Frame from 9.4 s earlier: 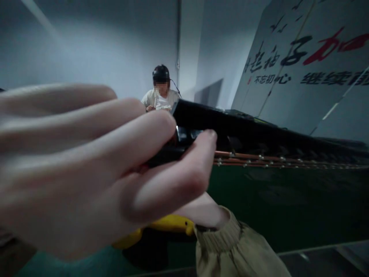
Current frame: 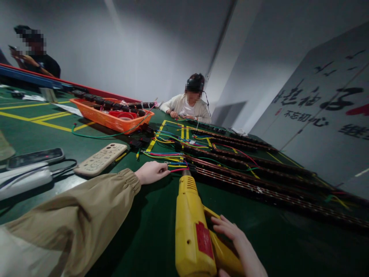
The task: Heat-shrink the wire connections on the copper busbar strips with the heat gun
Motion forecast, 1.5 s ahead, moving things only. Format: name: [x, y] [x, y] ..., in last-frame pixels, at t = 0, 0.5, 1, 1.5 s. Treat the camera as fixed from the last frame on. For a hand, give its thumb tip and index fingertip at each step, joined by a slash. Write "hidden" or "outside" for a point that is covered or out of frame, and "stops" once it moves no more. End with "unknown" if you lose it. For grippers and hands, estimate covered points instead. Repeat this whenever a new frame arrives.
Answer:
yellow heat gun: hidden [196, 226] [183, 230] [176, 230]
left hand: [170, 172]/[164, 175] [169, 174]/[172, 172] [167, 175]/[170, 173] [165, 176]/[167, 172]

